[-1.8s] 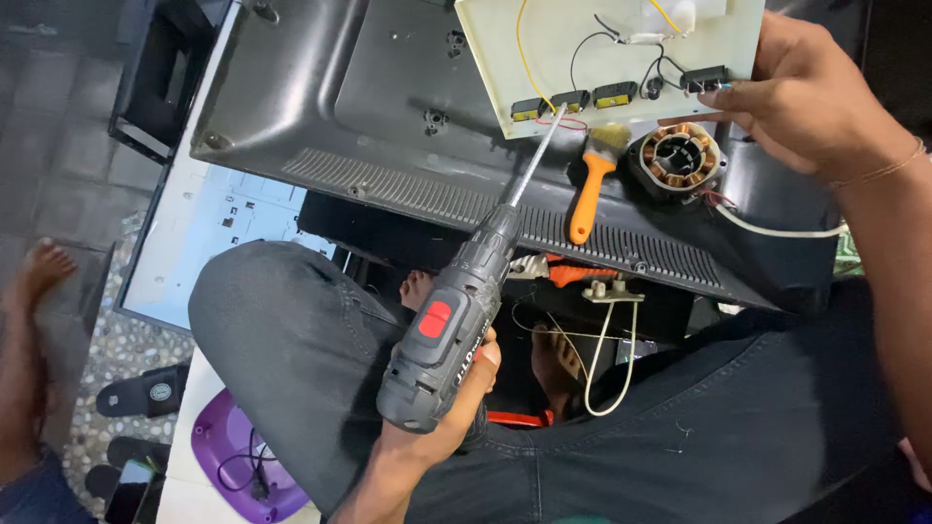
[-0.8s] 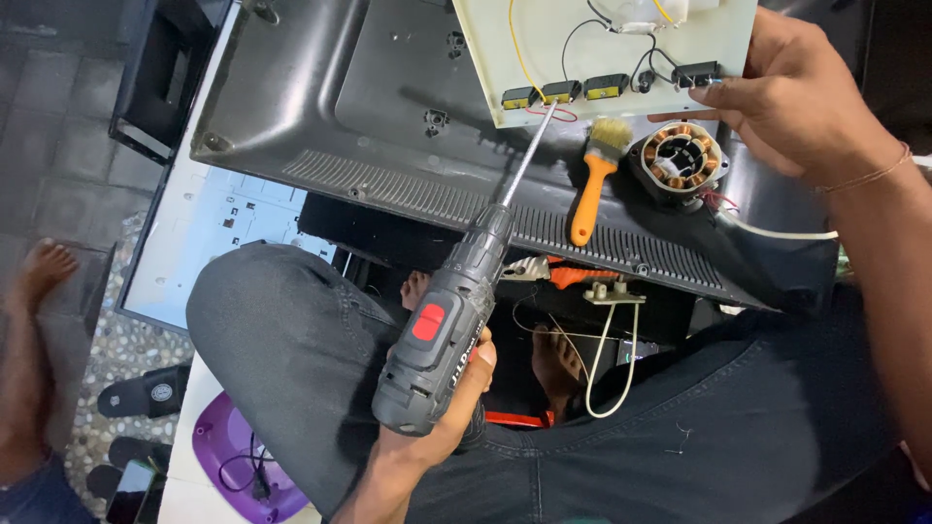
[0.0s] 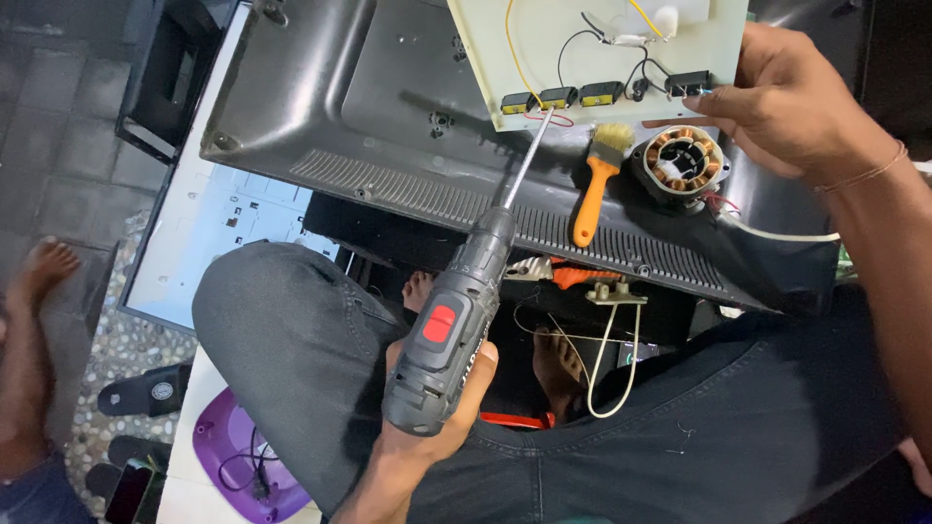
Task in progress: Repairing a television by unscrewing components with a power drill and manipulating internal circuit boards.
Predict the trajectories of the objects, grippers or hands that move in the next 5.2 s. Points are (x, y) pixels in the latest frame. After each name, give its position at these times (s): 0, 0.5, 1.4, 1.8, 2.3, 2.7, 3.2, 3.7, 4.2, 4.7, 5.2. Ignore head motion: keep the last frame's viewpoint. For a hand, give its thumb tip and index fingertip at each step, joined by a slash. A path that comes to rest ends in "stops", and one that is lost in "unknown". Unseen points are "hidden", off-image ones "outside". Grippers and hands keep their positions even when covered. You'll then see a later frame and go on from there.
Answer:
black cordless drill: (450, 320) (447, 321) (431, 327) (428, 332) (422, 321) (416, 321) (414, 319) stops
white tray-shaped panel with wires: (599, 47) (599, 39) (613, 25) (606, 30) (623, 26) (623, 24) (624, 23) (621, 28) (623, 30) (625, 24) (619, 22)
left hand: (489, 352)/(481, 350) (484, 348)/(477, 350) (478, 367)/(486, 354) (478, 367)/(484, 339) (471, 353)/(473, 335) (466, 351)/(467, 328) stops
right hand: (699, 102)/(677, 69) (704, 95)/(688, 70) (718, 88)/(708, 50) (712, 85)/(698, 50) (727, 86)/(706, 33) (726, 81)/(713, 50) (728, 76)/(738, 70) (725, 81)/(723, 57) (726, 82)/(731, 73) (730, 83)/(714, 44) (722, 85)/(703, 32)

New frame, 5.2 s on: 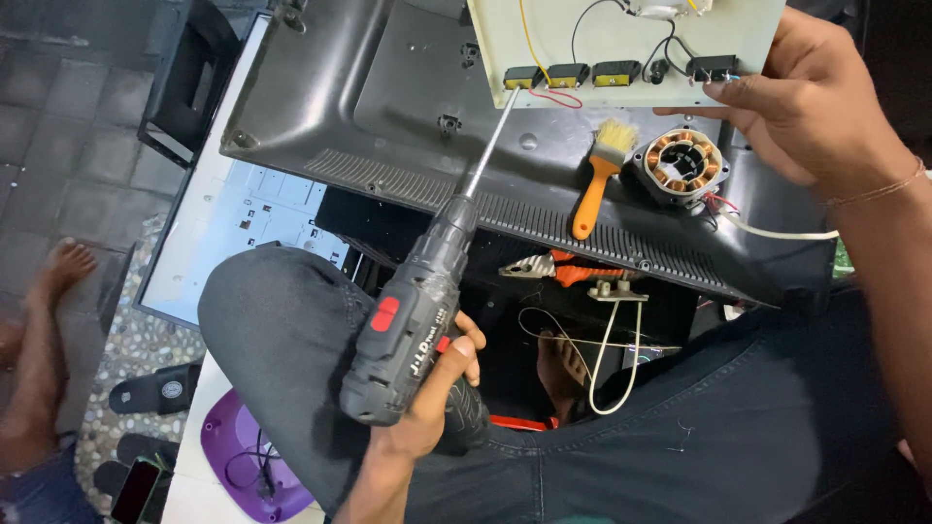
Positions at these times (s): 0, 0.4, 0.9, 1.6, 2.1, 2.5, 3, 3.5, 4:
black cordless drill: (414, 313) (384, 314) (432, 318) (419, 327) (418, 325) (416, 324) (416, 324) (420, 318) (368, 268)
white tray-shaped panel with wires: (620, 29) (619, 21) (615, 12) (627, 12) (628, 12) (626, 13) (632, 10) (629, 7) outside
left hand: (464, 348)/(468, 325) (421, 338)/(445, 310) (481, 349)/(481, 318) (473, 347)/(478, 347) (472, 349)/(478, 344) (470, 349)/(474, 340) (472, 349)/(475, 345) (473, 348)/(477, 325) (423, 302)/(408, 300)
right hand: (722, 90)/(702, 38) (727, 85)/(699, 36) (728, 104)/(690, 28) (743, 96)/(706, 48) (743, 97)/(722, 69) (740, 99)/(717, 65) (746, 95)/(726, 61) (728, 85)/(694, 21) (787, 45)/outside

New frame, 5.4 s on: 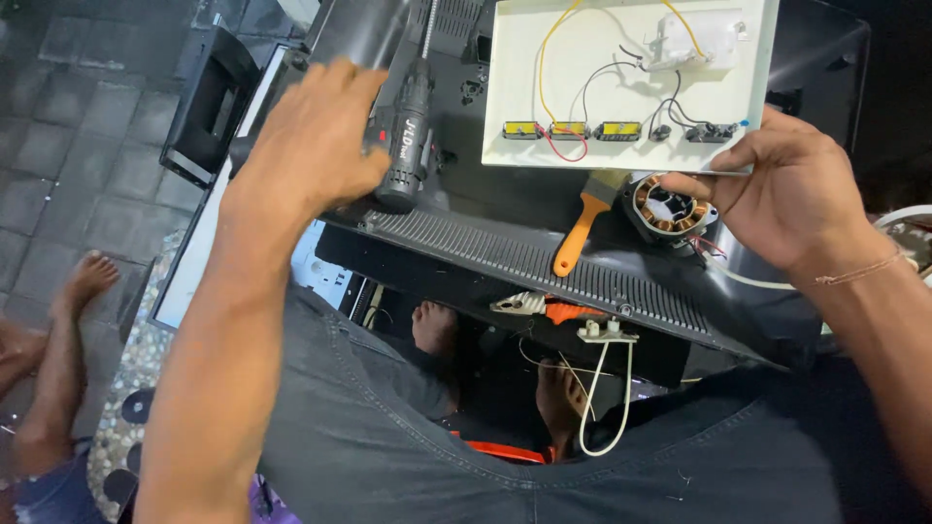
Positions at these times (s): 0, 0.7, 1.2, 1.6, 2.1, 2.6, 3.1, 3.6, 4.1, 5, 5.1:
black cordless drill: (399, 138) (367, 145) stops
white tray-shaped panel with wires: (629, 84) (610, 102) (608, 104) (612, 108) (614, 105) (612, 113) (599, 128) (592, 131) (595, 144) (583, 156) (581, 156)
left hand: (371, 150)/(376, 71) (492, 156)/(498, 148) (491, 154)/(489, 153) (483, 146)/(486, 144) (475, 94)/(485, 114) (486, 153)/(482, 158) (492, 172)/(481, 185) (494, 173)/(469, 196) (497, 168)/(480, 196) (508, 172)/(480, 188) (507, 173)/(480, 185)
right hand: (734, 165)/(692, 106) (714, 174)/(673, 120) (710, 178)/(671, 123) (714, 177)/(675, 127) (716, 174)/(678, 123) (708, 181)/(673, 128) (678, 192)/(660, 139) (674, 190)/(655, 148) (673, 191)/(656, 169) (619, 194)/(629, 136) (583, 207)/(588, 153)

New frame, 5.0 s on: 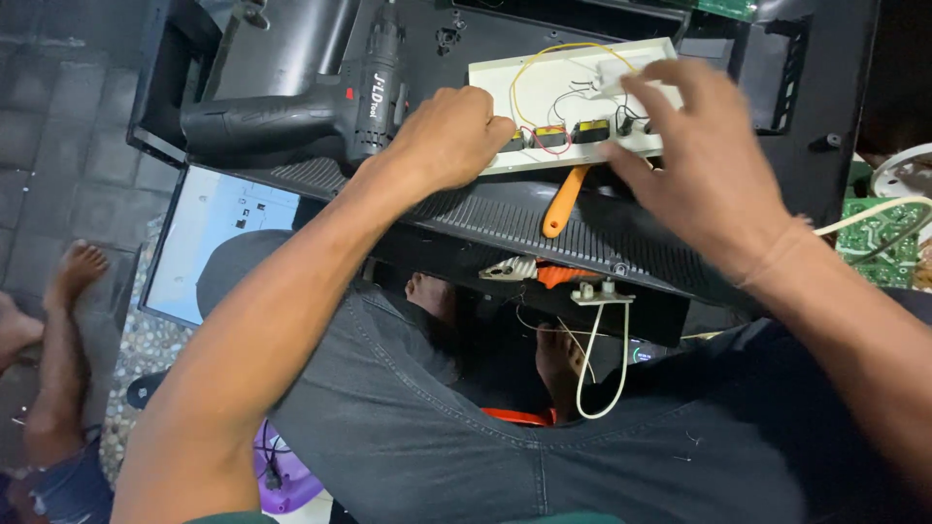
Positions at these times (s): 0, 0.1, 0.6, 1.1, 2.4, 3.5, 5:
small yellow strip: hidden hidden hidden hidden (513, 96) (576, 49) (582, 60)
left hand: (496, 128)/(468, 149) (496, 130)/(468, 145) (498, 134)/(476, 150) (492, 98)/(460, 126) (498, 99)/(485, 133) (469, 120)/(453, 140) (479, 135)/(460, 153)
right hand: (615, 144)/(623, 77) (577, 161)/(581, 100) (529, 152)/(522, 143) (518, 154)/(514, 140) (523, 118)/(527, 113) (606, 108)/(612, 97) (612, 107)/(616, 94)

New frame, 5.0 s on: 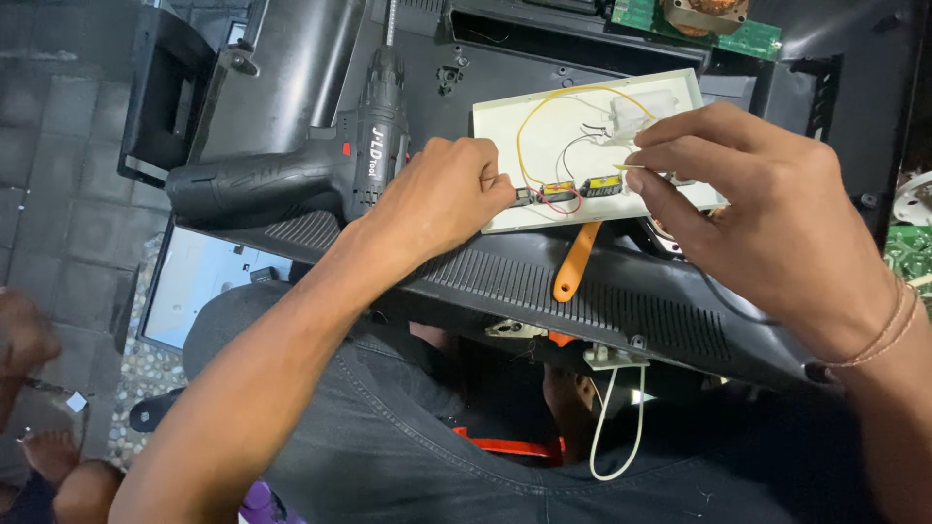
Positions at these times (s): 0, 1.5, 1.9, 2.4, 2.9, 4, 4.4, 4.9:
small yellow strip: (626, 167) (611, 184) (652, 155) (677, 138) (600, 181) (572, 186) (563, 184) (560, 179)
left hand: (494, 186)/(474, 205) (495, 169)/(478, 210) (529, 161)/(519, 171) (536, 153)/(555, 149) (511, 159)/(526, 145) (557, 195)/(549, 211) (545, 199)/(542, 211) (497, 153)/(500, 156)
right hand: (647, 177)/(652, 165) (635, 193)/(632, 177) (670, 174)/(673, 149) (686, 152)/(688, 135) (618, 197)/(610, 173) (580, 208)/(578, 184) (573, 207)/(568, 196) (580, 185)/(582, 171)

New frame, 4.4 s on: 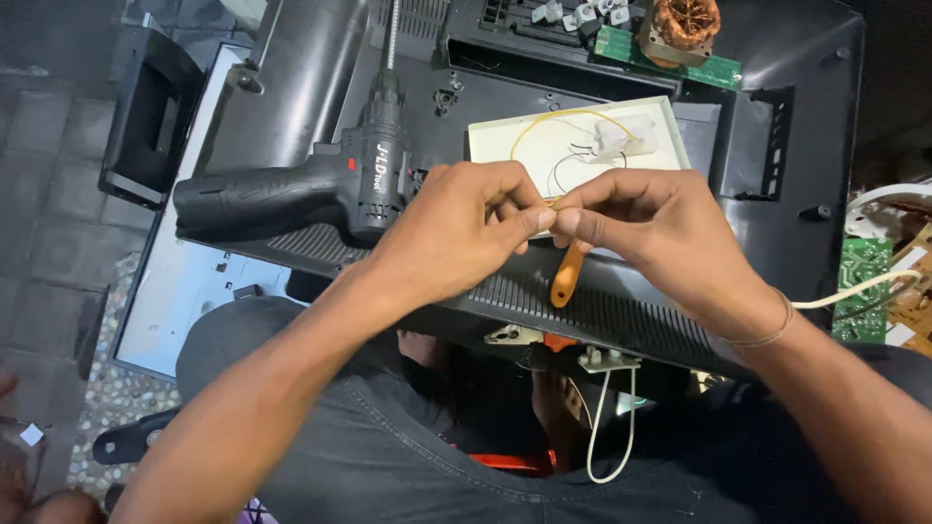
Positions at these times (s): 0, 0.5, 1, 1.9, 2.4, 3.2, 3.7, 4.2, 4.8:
small yellow strip: (553, 208) (550, 203) (512, 203) (507, 215) (506, 214) (510, 213) (510, 214) (522, 210) (523, 209)
left hand: (538, 221)/(535, 232) (493, 179)/(495, 182) (488, 209)/(488, 207) (492, 217)/(491, 213) (488, 216)/(488, 214) (485, 224)/(488, 216) (492, 219)/(495, 214) (505, 216)/(507, 211) (508, 215)/(514, 214)
right hand: (563, 228)/(558, 219) (569, 209)/(570, 197) (538, 214)/(530, 201) (534, 226)/(519, 219) (536, 223)/(521, 212) (540, 224)/(520, 206) (547, 223)/(525, 209) (554, 210)/(548, 187) (544, 215)/(535, 204)

